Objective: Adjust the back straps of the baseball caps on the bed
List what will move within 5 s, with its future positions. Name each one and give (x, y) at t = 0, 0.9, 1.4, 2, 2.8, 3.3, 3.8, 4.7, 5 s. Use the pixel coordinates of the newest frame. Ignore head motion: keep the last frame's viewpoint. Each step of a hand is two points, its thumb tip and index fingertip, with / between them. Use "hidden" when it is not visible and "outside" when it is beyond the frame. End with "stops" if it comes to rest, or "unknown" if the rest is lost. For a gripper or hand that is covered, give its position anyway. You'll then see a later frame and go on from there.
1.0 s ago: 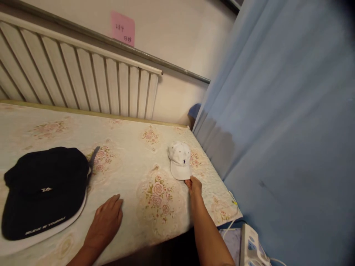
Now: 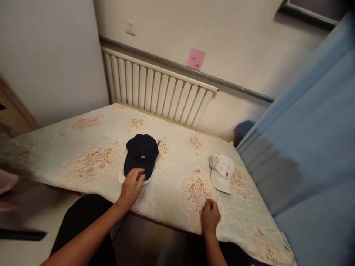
navy baseball cap: (141, 155) (142, 158) (150, 152) (172, 167) (172, 188) (174, 193) (172, 200) (171, 218) (175, 216)
left hand: (143, 175)/(144, 171) (136, 163)/(130, 159) (148, 155)/(150, 148) (167, 167)/(170, 158) (167, 180)/(172, 176) (166, 186)/(171, 180) (159, 183)/(166, 181) (159, 191)/(162, 190) (159, 189)/(163, 189)
right hand: (209, 203)/(207, 200) (208, 205)/(207, 201) (208, 204)/(207, 201) (207, 204)/(206, 201) (196, 212)/(195, 211) (188, 210)/(183, 203) unknown

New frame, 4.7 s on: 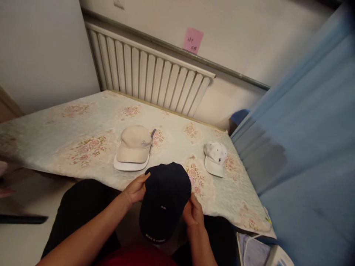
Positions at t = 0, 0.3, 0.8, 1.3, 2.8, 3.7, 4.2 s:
navy baseball cap: (165, 198) (168, 196) (178, 178) (176, 177) (173, 195) (171, 193) (170, 192)
left hand: (153, 174)/(156, 174) (153, 172)/(157, 173) (160, 167)/(168, 160) (163, 160)/(168, 157) (173, 191)/(172, 189) (176, 191)/(176, 187) (173, 190)/(174, 187)
right hand: (191, 192)/(187, 187) (196, 187)/(193, 181) (203, 168)/(203, 157) (200, 164)/(199, 157) (185, 193)/(184, 189) (177, 189)/(179, 191) (177, 188)/(177, 192)

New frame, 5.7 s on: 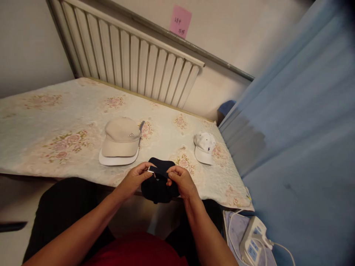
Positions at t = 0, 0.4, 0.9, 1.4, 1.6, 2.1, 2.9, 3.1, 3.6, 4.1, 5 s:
left hand: (153, 172)/(156, 169) (154, 173)/(158, 171) (153, 176)/(157, 174) (155, 175)/(158, 171) (155, 175)/(158, 171) (156, 177)/(158, 174) (155, 178)/(156, 173) (153, 178)/(153, 171) (151, 178)/(152, 172) (152, 178)/(152, 173) (154, 180)/(154, 175)
right hand: (168, 174)/(167, 173) (168, 175)/(167, 173) (169, 176)/(168, 174) (169, 176)/(167, 176) (169, 177)/(166, 177) (162, 179)/(158, 176) (160, 182)/(159, 180) (160, 179)/(160, 179) (160, 175)/(161, 179) (158, 176)/(159, 179) (157, 177)/(156, 179)

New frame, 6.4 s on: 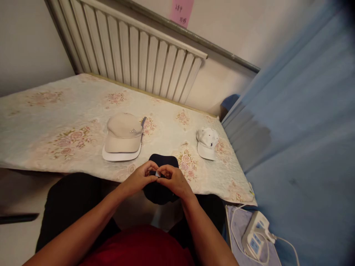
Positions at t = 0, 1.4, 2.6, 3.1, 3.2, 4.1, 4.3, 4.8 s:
left hand: (158, 177)/(159, 171) (153, 175)/(150, 179) (156, 179)/(157, 178) (155, 181)/(158, 178) (153, 183)/(160, 178) (160, 179)/(158, 175) (159, 181)/(160, 175) (158, 181)/(158, 179)
right hand: (158, 180)/(157, 174) (166, 175)/(163, 171) (164, 176)/(164, 180) (164, 177)/(166, 180) (165, 177)/(167, 180) (162, 180)/(161, 179) (163, 178)/(164, 177) (165, 176)/(167, 175)

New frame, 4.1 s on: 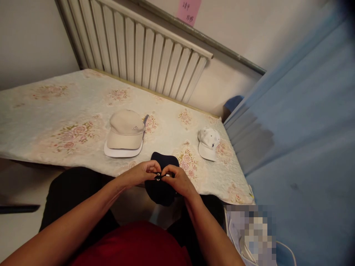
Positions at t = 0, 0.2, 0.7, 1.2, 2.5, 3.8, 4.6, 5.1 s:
navy baseball cap: (162, 180) (162, 180) (163, 180) (163, 181) (162, 181) (191, 156) (179, 152) (176, 159)
left hand: (161, 177)/(160, 173) (160, 178)/(161, 173) (159, 179)/(159, 177) (161, 180)/(159, 176) (160, 181)/(160, 178) (186, 154)/(184, 149) (184, 154)/(183, 143) (180, 172)/(176, 172)
right hand: (163, 178)/(162, 177) (165, 175)/(166, 175) (166, 174)/(168, 173) (165, 175)/(168, 174) (166, 175)/(165, 175) (174, 174)/(176, 166) (178, 165)/(180, 154) (188, 158)/(175, 161)

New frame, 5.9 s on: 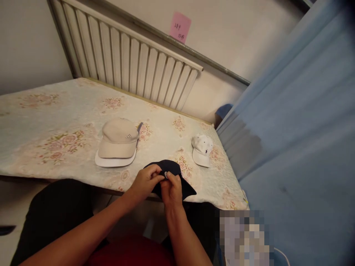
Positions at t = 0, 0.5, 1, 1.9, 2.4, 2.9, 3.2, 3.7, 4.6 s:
right hand: (167, 172)/(168, 171) (165, 177)/(166, 171) (164, 179)/(163, 174) (166, 176)/(168, 180) (165, 178)/(166, 176) (163, 179)/(164, 178) stops

